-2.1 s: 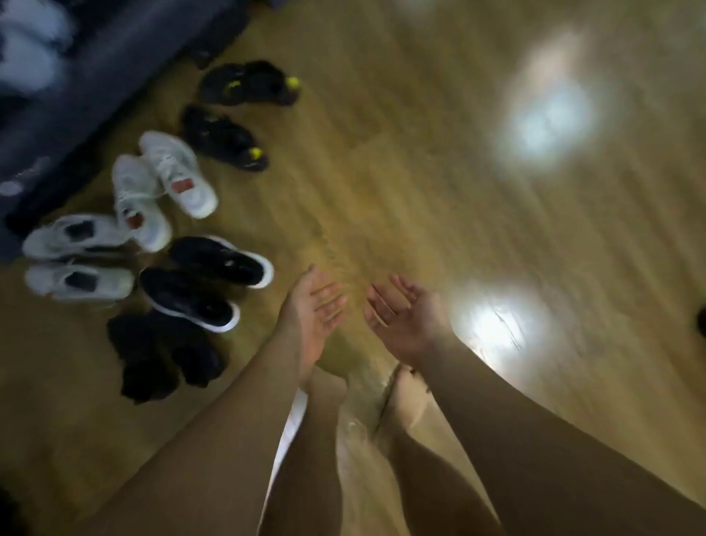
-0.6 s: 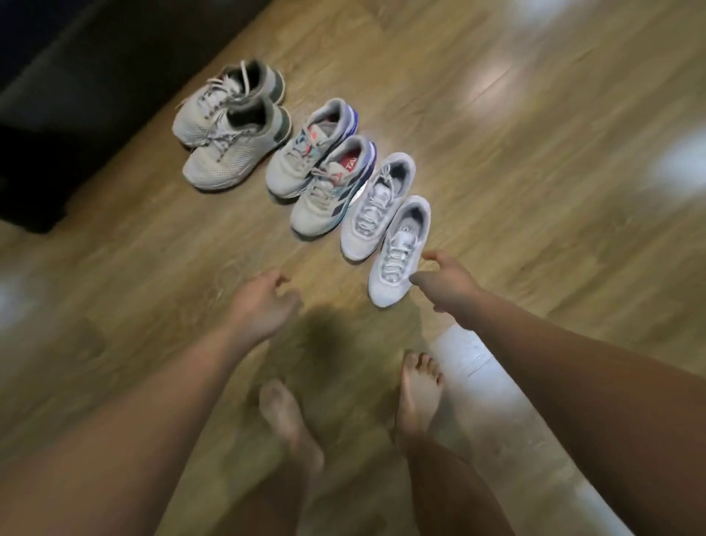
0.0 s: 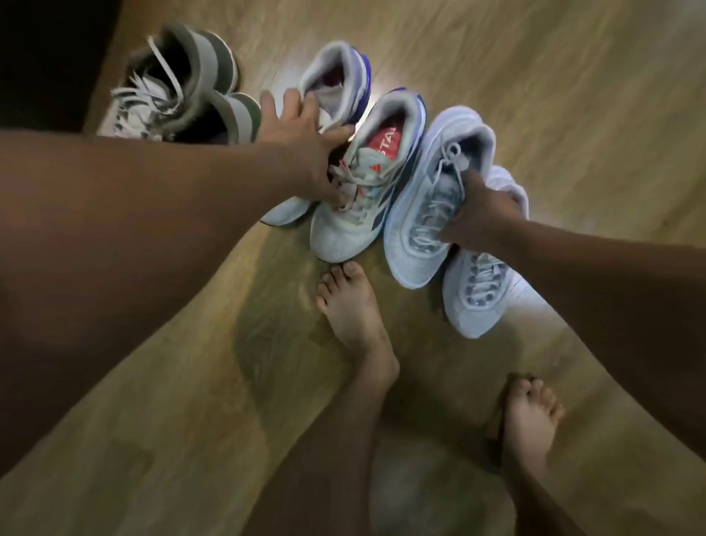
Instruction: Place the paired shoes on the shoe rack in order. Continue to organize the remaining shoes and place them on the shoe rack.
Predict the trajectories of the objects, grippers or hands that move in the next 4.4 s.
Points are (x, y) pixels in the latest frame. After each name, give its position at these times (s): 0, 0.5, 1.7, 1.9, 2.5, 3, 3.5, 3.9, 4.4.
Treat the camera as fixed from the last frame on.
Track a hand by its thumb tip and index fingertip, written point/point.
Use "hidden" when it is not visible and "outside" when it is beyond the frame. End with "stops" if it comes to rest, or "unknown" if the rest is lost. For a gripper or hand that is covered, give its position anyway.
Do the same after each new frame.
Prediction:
white sneaker with dark stripes and blue heel: (329, 99) (338, 107) outside outside outside outside outside stops
white sneaker with dark stripes and blue heel: (367, 177) (374, 180) outside outside outside outside outside stops
all-white sneaker: (436, 197) (439, 209) (294, 501) outside outside outside outside stops
all-white sneaker: (483, 271) (468, 288) (302, 459) outside outside outside outside outside outside
left hand: (347, 199)/(351, 123) (343, 230)/(347, 216) outside outside outside outside outside outside outside
right hand: (440, 230)/(461, 170) (444, 246)/(452, 215) outside outside outside outside outside outside outside

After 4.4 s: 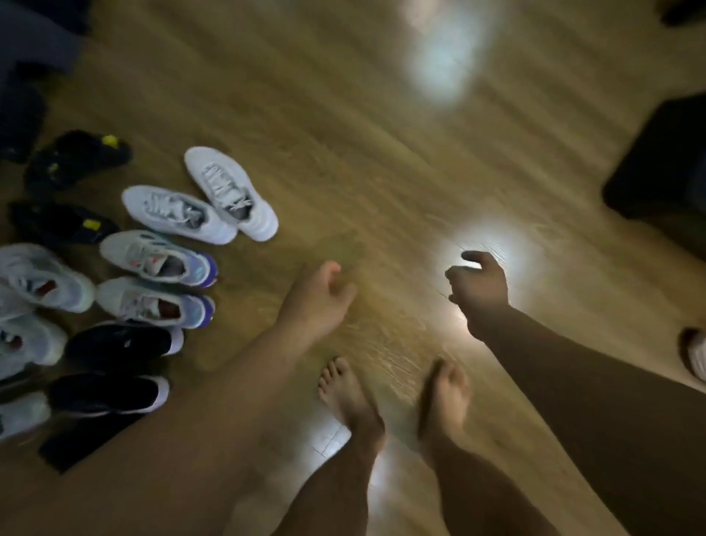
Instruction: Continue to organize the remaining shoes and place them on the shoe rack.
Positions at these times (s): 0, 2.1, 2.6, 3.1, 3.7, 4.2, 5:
pair of gray mesh sneakers with green heels: (695, 354) outside outside (597, 243) (452, 195) (246, 87) (100, 80)
right hand: (452, 270)/(460, 255) outside outside (654, 264)/(655, 251) (459, 185)/(468, 182) (237, 77)/(243, 76) (113, 58)/(125, 60)

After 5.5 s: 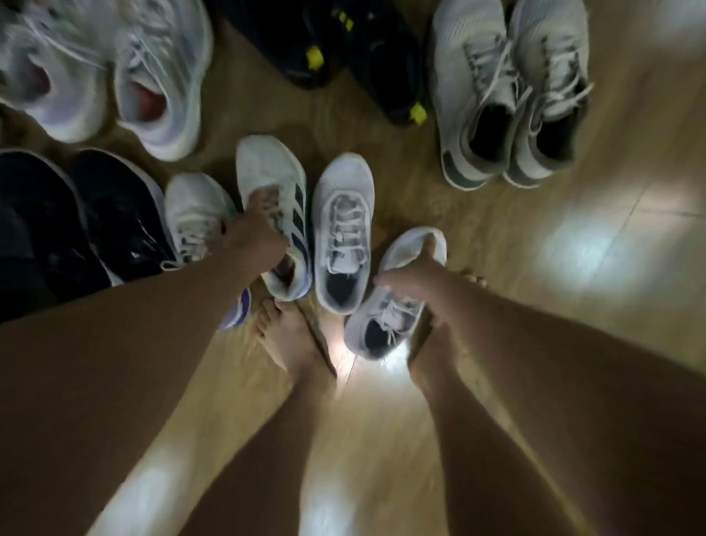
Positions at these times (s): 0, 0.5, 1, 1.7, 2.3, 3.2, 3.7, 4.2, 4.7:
white sneaker with dark stripes and blue heel: (276, 216) (324, 260) (330, 252) stops
all-white sneaker: (343, 232) (343, 232) (343, 232) (343, 232) (343, 232) (343, 232) (343, 232) (343, 232) (381, 250)
all-white sneaker: (395, 298) (429, 292) (449, 250) stops
pair of gray mesh sneakers with green heels: (510, 91) (510, 91) (509, 83) (478, 63) (449, 65) (467, 70) (466, 62) (467, 63) (460, 61)
black toe shoe with yellow tab: (276, 39) (276, 39) outside (282, 58) (231, 84) (234, 91) (250, 43) (255, 55) (255, 55)
black toe shoe with yellow tab: (381, 57) (381, 57) (381, 57) (358, 48) (320, 35) (319, 54) stops
left hand: (287, 238)/(276, 194) (305, 284)/(323, 232) (341, 66)/outside (359, 153)/(384, 93) (325, 130)/(324, 80) (245, 138)/(222, 121) (259, 87)/(221, 48) (369, 196)/(349, 172) (381, 202)/(374, 163)
right hand: (386, 281)/(433, 245) (443, 238)/(461, 182) (454, 186)/(476, 150) (413, 158)/(434, 127) (456, 154)/(466, 119) (451, 147)/(455, 119) (428, 147)/(433, 128) (428, 148)/(430, 122) (444, 213)/(447, 196)

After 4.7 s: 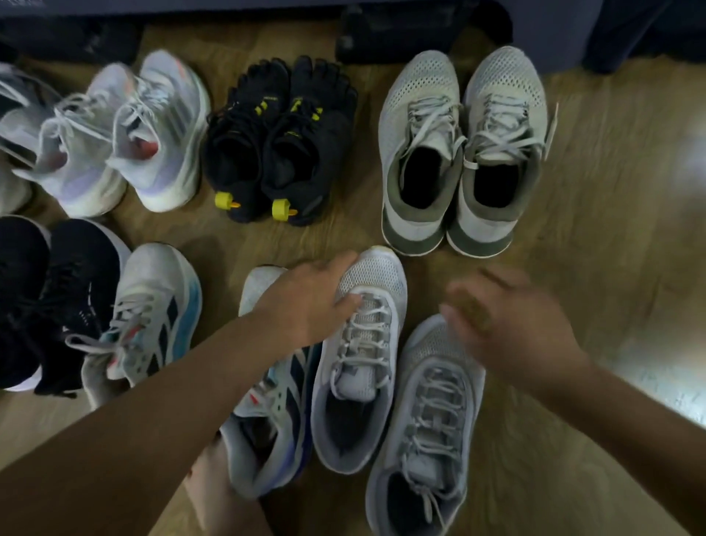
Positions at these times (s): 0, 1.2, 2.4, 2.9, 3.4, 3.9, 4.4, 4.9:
white sneaker with dark stripes and blue heel: (143, 320) (143, 320) (206, 341) (237, 355) (248, 361) stops
white sneaker with dark stripes and blue heel: (270, 398) (270, 398) (282, 363) (312, 363) (311, 348) stops
all-white sneaker: (360, 356) (394, 371) stops
black toe shoe with yellow tab: (245, 138) (245, 138) (245, 138) (245, 138) (242, 147) (255, 187) stops
black toe shoe with yellow tab: (309, 140) (309, 140) (309, 140) (309, 140) (300, 137) (278, 156) (258, 187) (258, 187)
white sneaker with lavender heel: (86, 141) (86, 141) (86, 141) (86, 141) (86, 141) (86, 141) (95, 134) (138, 154)
white sneaker with lavender heel: (162, 130) (162, 130) (162, 130) (162, 130) (162, 130) (148, 121) (181, 135) (194, 147)
left hand: (362, 290)/(358, 246) (215, 263)/(210, 250) (206, 312)/(185, 260) (224, 339)/(214, 273) (233, 214)/(234, 189) (151, 190)/(160, 167) (62, 185)/(60, 165) (45, 198)/(29, 165)
right hand: (439, 307)/(446, 287) (406, 245)/(407, 231) (272, 278)/(284, 273) (297, 265)/(308, 244) (293, 210)/(291, 182) (247, 202)/(268, 193) (150, 187)/(163, 165) (144, 191)/(139, 159)

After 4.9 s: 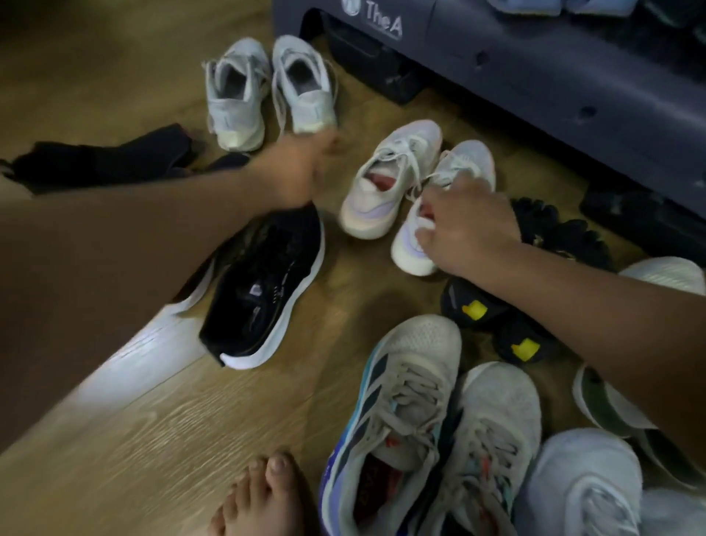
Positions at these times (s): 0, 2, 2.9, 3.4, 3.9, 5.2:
pair of white sneakers with red logo: (270, 92) (270, 92) (270, 92) (270, 92) (270, 92) (300, 99)
black slip-on shoe: hidden (208, 245) (202, 275) stops
black slip-on shoe: (99, 160) (99, 160) (120, 164) (175, 223) hidden hidden
pair of black sneakers with white soles: (254, 282) (283, 331) (289, 337) stops
left hand: (323, 174)/(328, 142) (178, 284)/(204, 264) (101, 190)/(82, 183) (140, 262)/(130, 272) (226, 182)/(214, 151) (297, 143)/(321, 130)
right hand: (414, 224)/(421, 195) (285, 339)/(268, 278) (276, 333)/(266, 269) (278, 330)/(268, 271) (284, 339)/(277, 279) (286, 345)/(278, 290)

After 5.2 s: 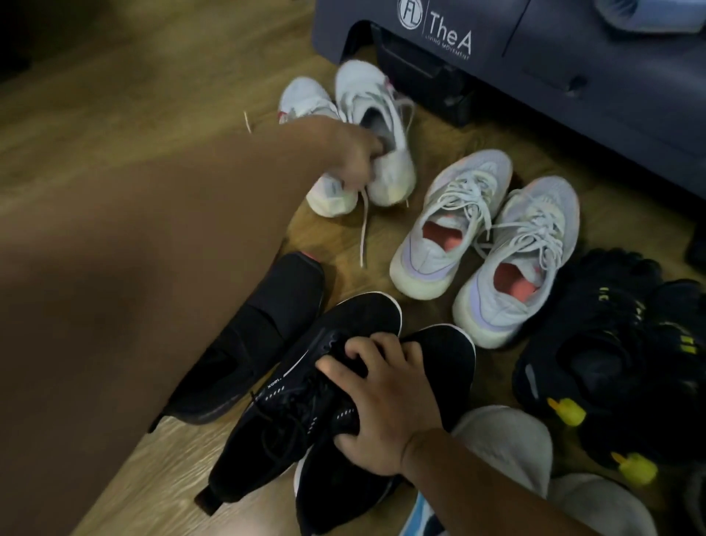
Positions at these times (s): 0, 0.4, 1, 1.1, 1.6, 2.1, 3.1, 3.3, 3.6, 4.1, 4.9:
white sneaker with dark stripes and blue heel: (491, 453) (491, 453) (491, 453) (491, 453) (491, 453) (491, 453) (491, 453) (491, 453) (491, 453) outside outside
white sneaker with dark stripes and blue heel: (601, 506) (601, 506) (601, 506) (601, 506) (601, 506) (601, 506) (601, 506) (601, 506) (601, 506) outside outside
black toe shoe with yellow tab: (579, 332) (579, 332) (579, 332) (579, 332) (653, 361) outside outside outside outside (586, 328) (586, 328)
black toe shoe with yellow tab: (656, 370) (656, 370) (656, 370) (656, 370) (686, 373) outside outside outside outside (690, 368) (690, 368)
white sneaker with lavender heel: (450, 224) (450, 224) (450, 224) (450, 224) (464, 214) (457, 228) stops
pair of white sneakers with red logo: (347, 133) (356, 173) (348, 173) stops
pair of black sneakers with white soles: (336, 414) (336, 414) (336, 414) (336, 414) (336, 414) (336, 414) (336, 414) (336, 414) (336, 414) (336, 414) (353, 415)
left hand: (344, 185)/(369, 166) (316, 225)/(329, 201) (411, 274)/(427, 209) (456, 314)/(472, 247) (452, 315)/(475, 269) (496, 371)/(528, 338) (619, 437)/(677, 397) (625, 466)/(669, 395) (621, 438)/(661, 372) outside/(584, 534) (424, 406)/(407, 344)
right hand: (334, 437)/(323, 362) (333, 429)/(323, 353) (398, 422)/(394, 343) (516, 374)/(527, 316) (551, 404)/(561, 365) (666, 496)/(653, 418) outside outside (680, 465)/(697, 420) outside/(556, 535) outside

